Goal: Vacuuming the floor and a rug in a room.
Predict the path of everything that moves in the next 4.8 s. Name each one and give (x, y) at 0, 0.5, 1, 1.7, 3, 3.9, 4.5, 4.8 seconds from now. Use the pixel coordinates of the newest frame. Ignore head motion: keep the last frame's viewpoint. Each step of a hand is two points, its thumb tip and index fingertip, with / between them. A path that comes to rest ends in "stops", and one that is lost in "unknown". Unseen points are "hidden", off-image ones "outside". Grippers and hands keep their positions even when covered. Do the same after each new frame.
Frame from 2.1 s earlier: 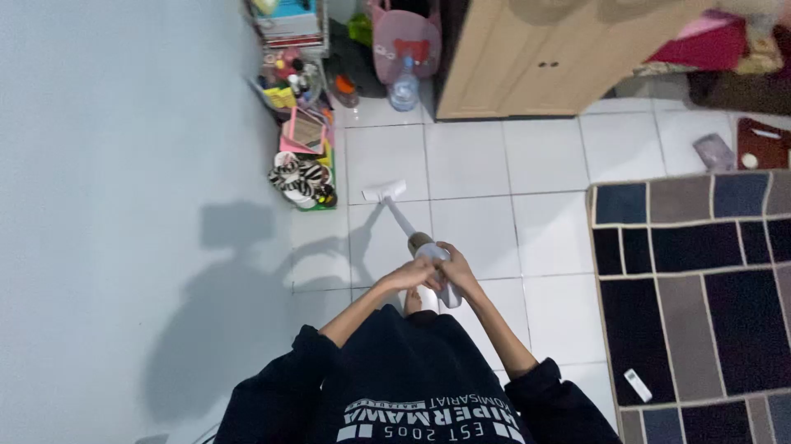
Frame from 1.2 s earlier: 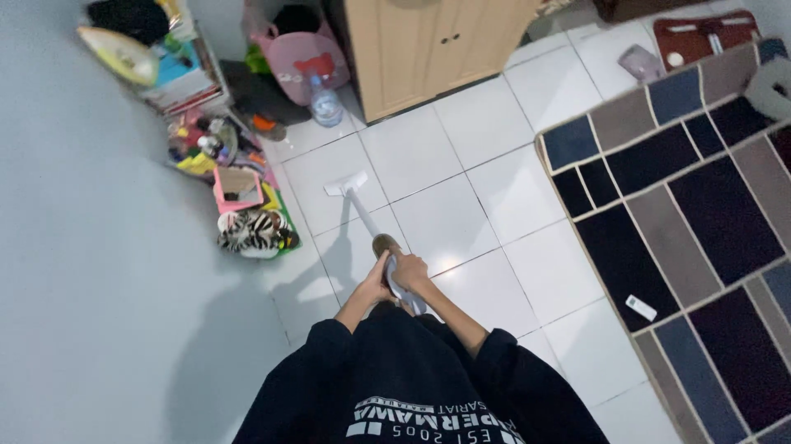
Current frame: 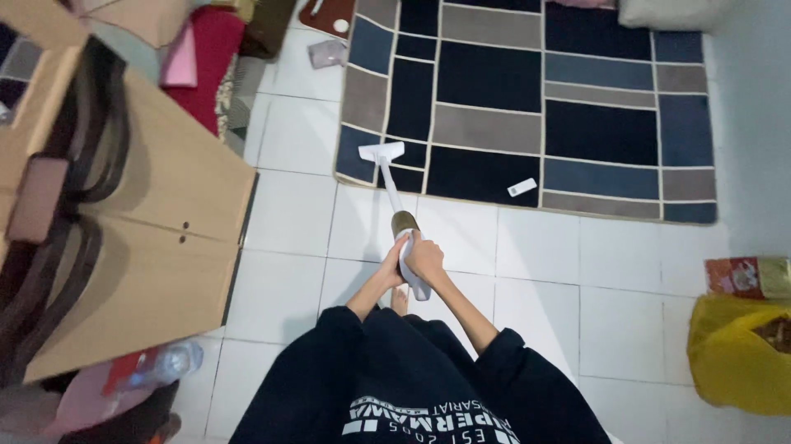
white stick vacuum cleaner: (403, 223) (409, 148) (407, 65) outside outside outside outside outside
left hand: (405, 234)/(422, 244) (414, 157)/(426, 166) (409, 74)/(422, 85) outside outside outside outside outside
right hand: (411, 249)/(415, 231) (415, 174)/(424, 154) (409, 89)/(419, 75) outside outside outside outside outside

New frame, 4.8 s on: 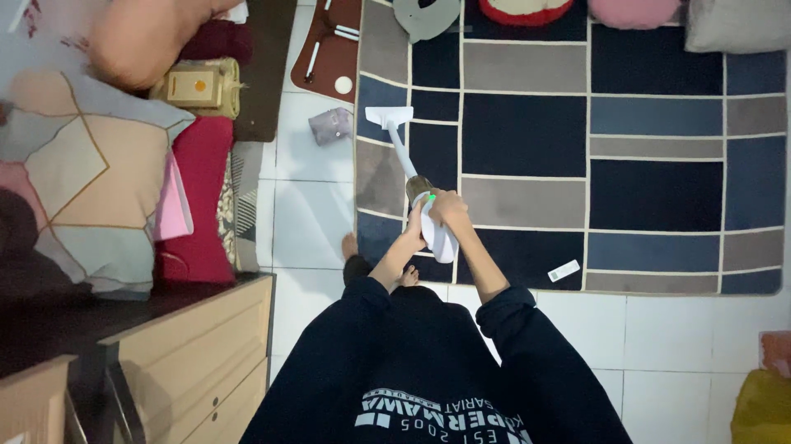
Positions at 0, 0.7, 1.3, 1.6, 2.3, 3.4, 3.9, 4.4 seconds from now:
white stick vacuum cleaner: (418, 187) (424, 194) (425, 198) (423, 215) (429, 255) (466, 340) (458, 264) (430, 184)
left hand: (427, 194)/(442, 198) (427, 201)/(444, 210) (426, 204)/(443, 214) (420, 228)/(441, 233) (430, 268)/(453, 275) (466, 347)/(497, 354) (455, 278)/(475, 283) (423, 193)/(442, 202)
right hand: (433, 207)/(432, 190) (436, 216)/(433, 203) (434, 218)/(433, 207) (425, 240)/(427, 222) (438, 283)/(441, 264) (485, 364)/(484, 346) (468, 302)/(475, 279) (430, 216)/(441, 190)

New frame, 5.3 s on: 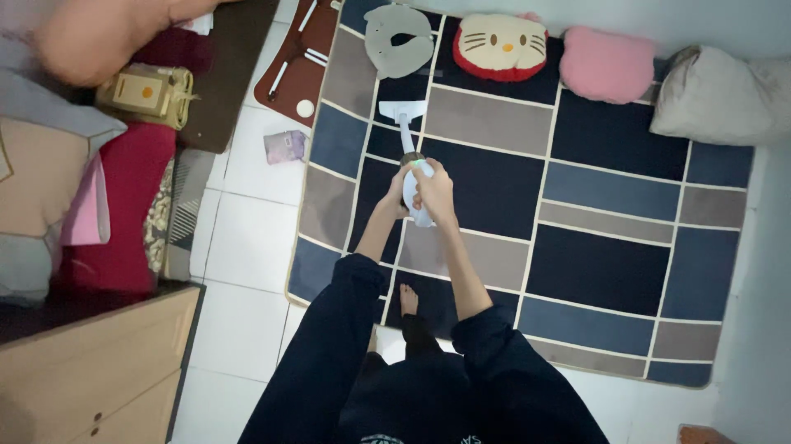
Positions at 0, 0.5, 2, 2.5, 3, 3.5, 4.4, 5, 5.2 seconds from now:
white stick vacuum cleaner: (412, 159) (433, 158) (406, 262) (396, 285) (393, 305) (407, 321) (388, 351) (411, 265) (417, 237)
left hand: (411, 161)/(422, 182) (431, 160)/(443, 177) (411, 258)/(424, 272) (400, 278)/(416, 293) (394, 298)/(414, 318) (409, 313)/(429, 338) (399, 338)/(424, 352) (412, 265)/(428, 274) (415, 238)/(429, 245)
right hand: (416, 168)/(426, 158) (440, 163)/(449, 155) (414, 274)/(421, 262) (404, 299)/(411, 283) (402, 317)/(408, 302) (419, 337)/(425, 318) (404, 378)/(408, 355) (412, 300)/(422, 282) (418, 268)/(428, 253)

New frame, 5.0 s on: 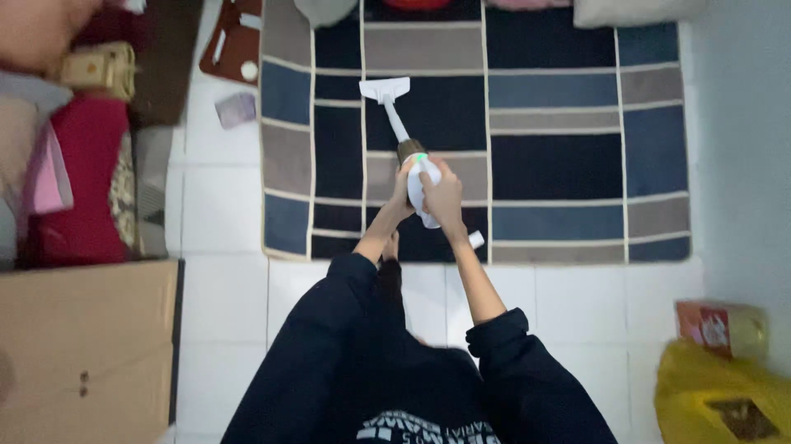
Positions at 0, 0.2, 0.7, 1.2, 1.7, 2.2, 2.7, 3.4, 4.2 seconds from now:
white stick vacuum cleaner: (410, 150) (409, 126) (412, 92) (410, 88) (413, 100) (416, 103) (419, 108) (418, 116) (416, 133)
left hand: (412, 156)/(429, 163) (407, 134)/(421, 140) (410, 96)/(428, 109) (409, 92)/(420, 106) (413, 102)/(427, 116) (417, 106)/(434, 116) (420, 112)/(435, 121) (418, 117)/(436, 128) (418, 135)/(436, 143)
right hand: (422, 173)/(426, 156) (419, 143)/(424, 130) (422, 94)/(425, 90) (419, 80)/(419, 83) (428, 89)/(422, 93) (432, 92)/(425, 95) (434, 97)/(426, 100) (431, 105)/(426, 108) (429, 125)/(426, 126)

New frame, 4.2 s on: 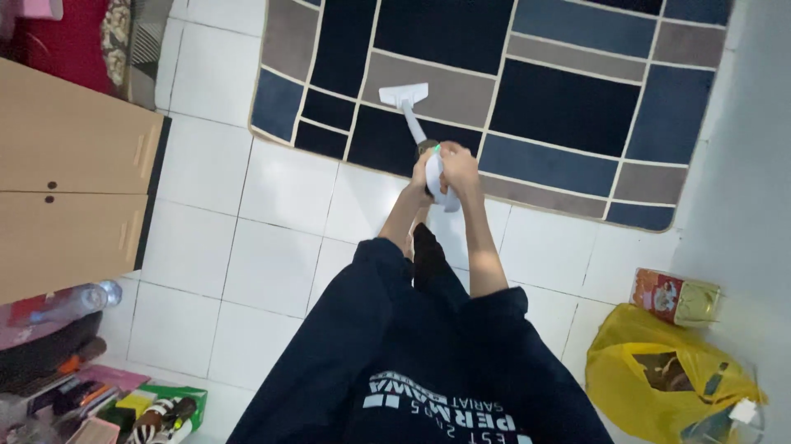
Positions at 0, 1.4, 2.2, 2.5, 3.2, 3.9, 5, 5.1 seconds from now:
white stick vacuum cleaner: (428, 148) (389, 300) (381, 279) (399, 219) (447, 120) (459, 87) (452, 77) (451, 78)
left hand: (429, 146)/(447, 162) (393, 290)/(413, 308) (387, 270)/(406, 277) (399, 221)/(416, 225) (441, 127)/(457, 132) (455, 91)/(476, 95) (449, 77)/(474, 80) (450, 79)/(474, 84)
right hand: (443, 148)/(440, 145) (401, 318)/(399, 308) (395, 313)/(391, 301) (412, 256)/(406, 244) (459, 136)/(458, 129) (466, 98)/(467, 83) (463, 87)/(461, 70) (462, 84)/(460, 70)

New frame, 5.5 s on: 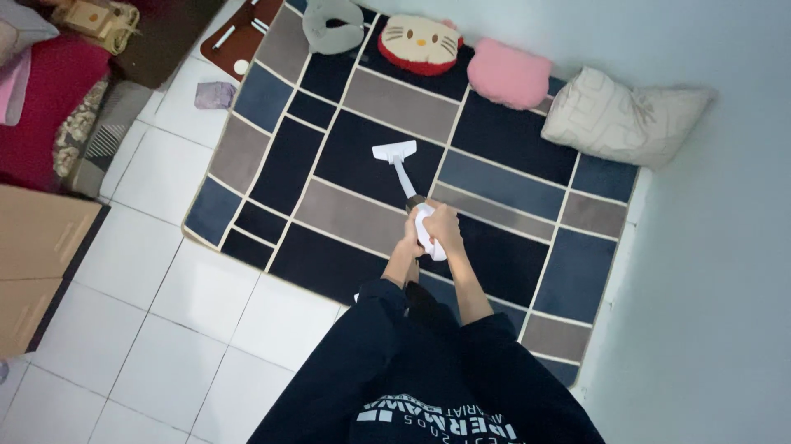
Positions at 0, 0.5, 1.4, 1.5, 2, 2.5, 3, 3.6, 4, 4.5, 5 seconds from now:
white stick vacuum cleaner: (417, 203) (414, 212) (409, 216) (412, 216) (412, 227) (408, 260) (371, 314) (319, 343) (275, 337) (249, 308) (238, 280)
left hand: (416, 203)/(437, 211) (414, 212)/(432, 222) (408, 217)/(431, 224) (412, 215)/(433, 220) (412, 228)/(433, 229) (409, 262)/(429, 266) (372, 313)/(394, 306) (326, 339)/(348, 321) (283, 335)/(304, 313) (256, 308)/(278, 286) (245, 280)/(266, 260)
right hand: (427, 215)/(427, 199) (420, 225)/(425, 210) (418, 226)/(422, 211) (423, 228)/(424, 212) (429, 241)/(423, 224) (428, 283)/(419, 260) (388, 339)/(377, 318) (339, 370)/(323, 338) (297, 354)/(284, 330) (263, 319)/(252, 299) (253, 285)/(242, 267)

